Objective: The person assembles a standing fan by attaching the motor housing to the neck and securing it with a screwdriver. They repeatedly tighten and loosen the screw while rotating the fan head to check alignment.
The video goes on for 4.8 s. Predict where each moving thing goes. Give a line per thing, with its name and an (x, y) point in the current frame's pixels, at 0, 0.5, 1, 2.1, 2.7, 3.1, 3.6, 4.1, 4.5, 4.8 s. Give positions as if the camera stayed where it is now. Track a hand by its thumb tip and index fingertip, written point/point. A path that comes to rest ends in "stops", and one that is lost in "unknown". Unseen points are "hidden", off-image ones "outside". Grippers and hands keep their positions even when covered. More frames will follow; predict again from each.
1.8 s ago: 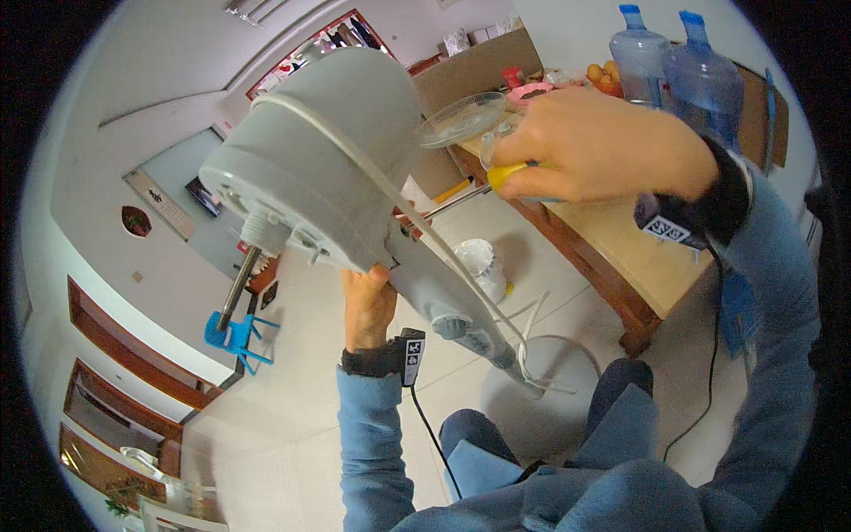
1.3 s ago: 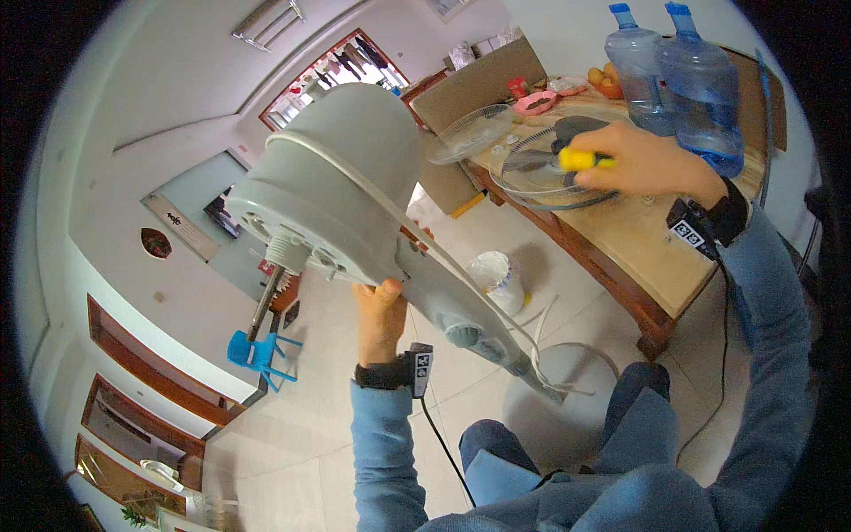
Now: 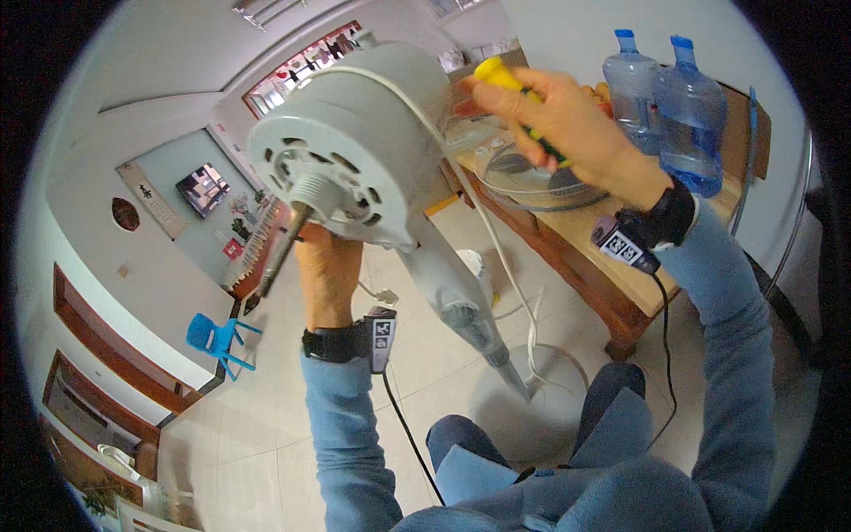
grey standing fan without blades: (372, 173) (340, 177) (338, 175) (345, 179) (364, 175) (361, 176) (364, 173) (369, 167) (386, 170) (424, 163)
yellow and black screwdriver: (497, 76) (649, 203) (643, 218) stops
bolt with grey plastic knob: hidden hidden hidden (449, 216) (447, 207) (444, 211) (444, 215) (449, 213) (446, 206) (466, 208)
left hand: (300, 232)/(317, 172) (366, 243)/(374, 203) (353, 247)/(379, 212) (378, 253)/(396, 209) (392, 244)/(411, 207) (389, 244)/(397, 214) (389, 243)/(401, 216) (390, 237)/(406, 213) (402, 234)/(409, 210) (431, 219)/(420, 195)
right hand: (484, 95)/(485, 112) (651, 209)/(648, 205) (632, 206)/(630, 194) (457, 227)/(458, 201) (460, 216)/(451, 194) (453, 221)/(437, 199) (437, 211)/(435, 210) (444, 199)/(458, 222) (452, 210)/(449, 202) (465, 193)/(467, 204)

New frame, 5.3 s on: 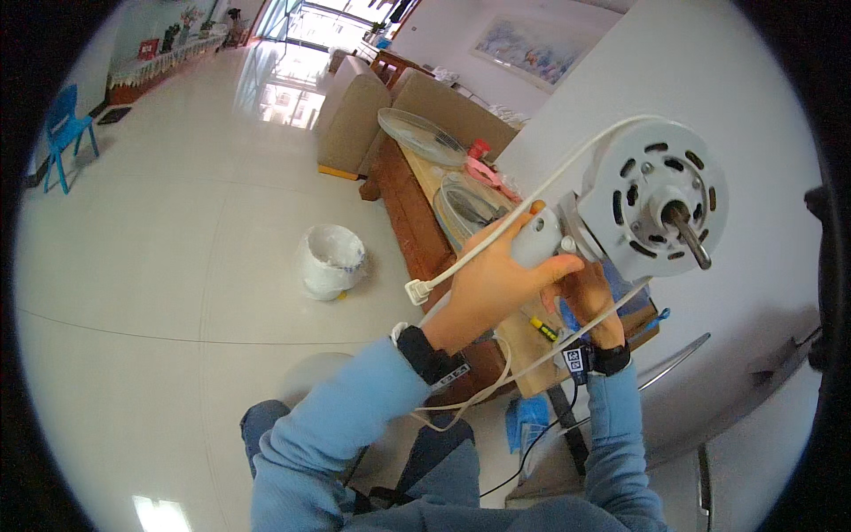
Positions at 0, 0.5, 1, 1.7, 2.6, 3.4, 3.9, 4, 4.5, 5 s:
grey standing fan without blades: (618, 213) (619, 212) (571, 202) (530, 167) (524, 161) (519, 161) (515, 155) (514, 155) (523, 166) (557, 175)
left hand: (570, 262)/(541, 234) (570, 265)/(536, 226) (539, 252)/(518, 223) (507, 236)/(480, 209) (507, 232)/(478, 203) (499, 225)/(473, 198) (496, 225)/(472, 199) (498, 225)/(472, 199) (503, 227)/(477, 203) (514, 239)/(498, 197)
right hand: (576, 258)/(541, 263) (574, 265)/(549, 245) (549, 250)/(533, 238) (545, 234)/(513, 268) (562, 233)/(522, 255) (539, 257)/(540, 226) (531, 260)/(532, 236) (532, 255)/(524, 239) (645, 221)/(606, 189) (651, 194)/(601, 154)

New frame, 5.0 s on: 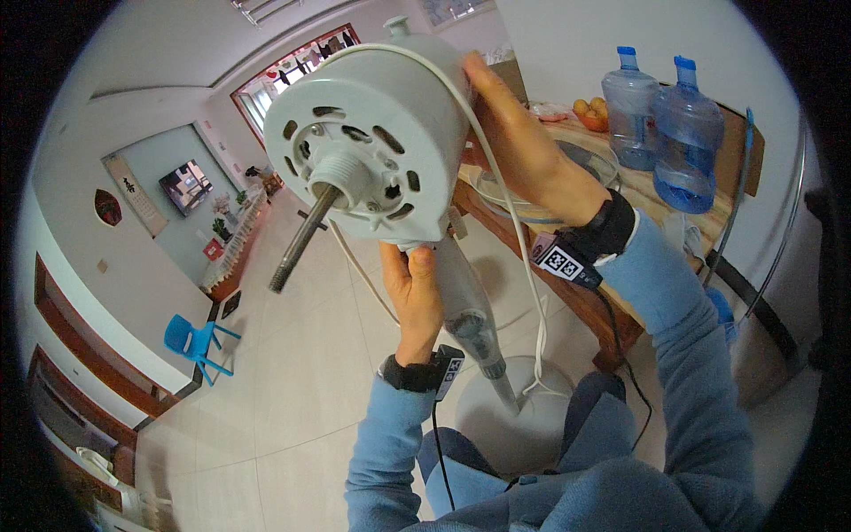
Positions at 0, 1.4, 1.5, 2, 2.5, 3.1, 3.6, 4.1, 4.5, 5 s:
grey standing fan without blades: (399, 173) (403, 169) (403, 169) (405, 170) (397, 173) (400, 177) (409, 180) (403, 185) (424, 226) (461, 216)
left hand: (419, 247)/(411, 213) (419, 246)/(407, 213) (420, 247)/(408, 212) (281, 189)/(335, 149) (303, 180)/(327, 164) (273, 201)/(339, 148) (301, 223)/(357, 169) (458, 270)/(438, 241) (444, 324)/(434, 291) (437, 394)/(427, 359)
right hand: (481, 74)/(425, 99) (457, 233)/(450, 219) (458, 234)/(449, 221) (487, 97)/(482, 39) (456, 81)/(434, 46) (477, 73)/(450, 51) (482, 54)/(429, 57) (495, 75)/(423, 95) (498, 95)/(450, 106) (566, 91)/(566, 146)

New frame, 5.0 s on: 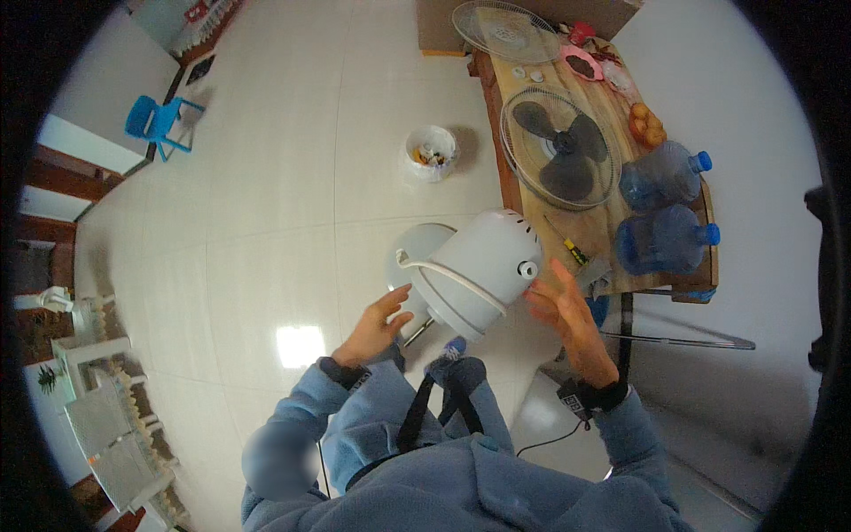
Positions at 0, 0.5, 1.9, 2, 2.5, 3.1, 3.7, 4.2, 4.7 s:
grey standing fan without blades: (472, 273) (505, 275) (514, 297) (517, 307) (514, 301) (520, 313) (518, 329) (418, 292) (351, 249)
left hand: (411, 317)/(410, 287) (454, 284)/(456, 241) (476, 316)/(515, 271) (475, 316)/(515, 271) (475, 318)/(515, 272) (469, 314)/(503, 274) (465, 305)/(499, 265) (393, 273)/(393, 258) (389, 326)/(387, 301)
right hand: (561, 291)/(553, 263) (584, 306)/(576, 304) (609, 365)/(606, 373) (594, 379)/(590, 376) (538, 347)/(516, 339) (522, 318)/(523, 318) (502, 342)/(494, 341) (577, 300)/(574, 303) (585, 242)/(586, 235)

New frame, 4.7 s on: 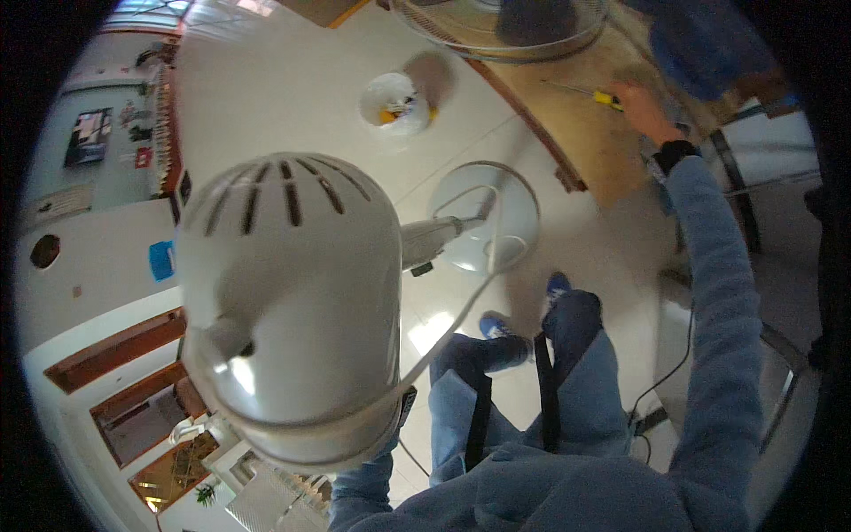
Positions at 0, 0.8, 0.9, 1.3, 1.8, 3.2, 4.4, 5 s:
grey standing fan without blades: (306, 293) (266, 263) (259, 260) (256, 241) (287, 204) (300, 189) (277, 197) (276, 212)
yellow and black screwdriver: (602, 97) (517, 138) (484, 192) (509, 219) (497, 250) (599, 120) stops
bolt with grey plastic knob: (384, 254) (384, 254) (384, 254) (384, 254) (384, 254) hidden hidden (361, 236)
left hand: (366, 368)/(357, 336) (371, 261)/(340, 218) (370, 258)/(337, 214) (365, 237)/(342, 212) (375, 230)/(351, 212) (381, 229)/(336, 205) (347, 262)/(324, 209) (342, 269)/(328, 215)
right hand: (615, 96)/(611, 86) (540, 144)/(522, 117) (506, 181)/(482, 158) (527, 183)/(504, 168) (538, 160)/(515, 152) (376, 244)/(358, 200) (378, 244)/(362, 195) (373, 236)/(368, 206)

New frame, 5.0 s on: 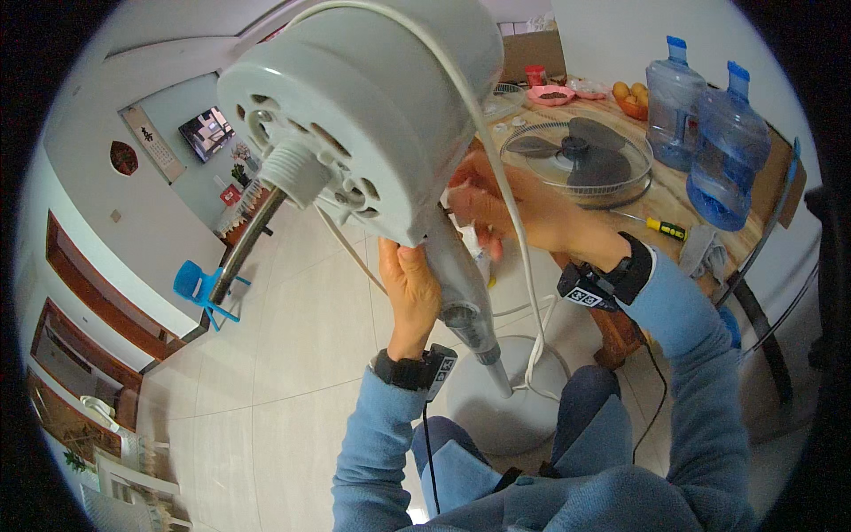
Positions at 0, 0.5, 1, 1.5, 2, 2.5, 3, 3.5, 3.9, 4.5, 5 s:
grey standing fan without blades: (388, 153) (383, 153) (335, 155) (308, 167) (312, 170) (269, 162) (309, 126) (343, 139) (357, 137) (345, 143) (270, 140)
yellow and black screwdriver: (654, 223) (654, 223) (654, 223) (657, 218) (644, 173) (571, 156) (767, 126) (650, 147) (619, 118) (640, 130) (575, 176)
bolt with grey plastic knob: (449, 198) (485, 196) hidden hidden hidden hidden hidden hidden hidden hidden hidden
left hand: (403, 243)/(414, 207) (401, 252)/(407, 218) (377, 250)/(407, 214) (351, 259)/(395, 219) (361, 271)/(392, 211) (324, 274)/(369, 218) (361, 259)/(396, 221) (384, 246)/(412, 215) (371, 235)/(404, 205) (371, 251)/(403, 202) (339, 257)/(360, 184)
right hand: (453, 222)/(457, 206) (491, 220)/(483, 184) (655, 241)/(665, 235) (655, 232)/(655, 225) (627, 215)/(616, 188) (605, 171)/(599, 144) (692, 184)/(683, 160) (611, 188)/(601, 164) (605, 177)/(588, 135) (614, 182)/(597, 149) (612, 191)/(606, 149)

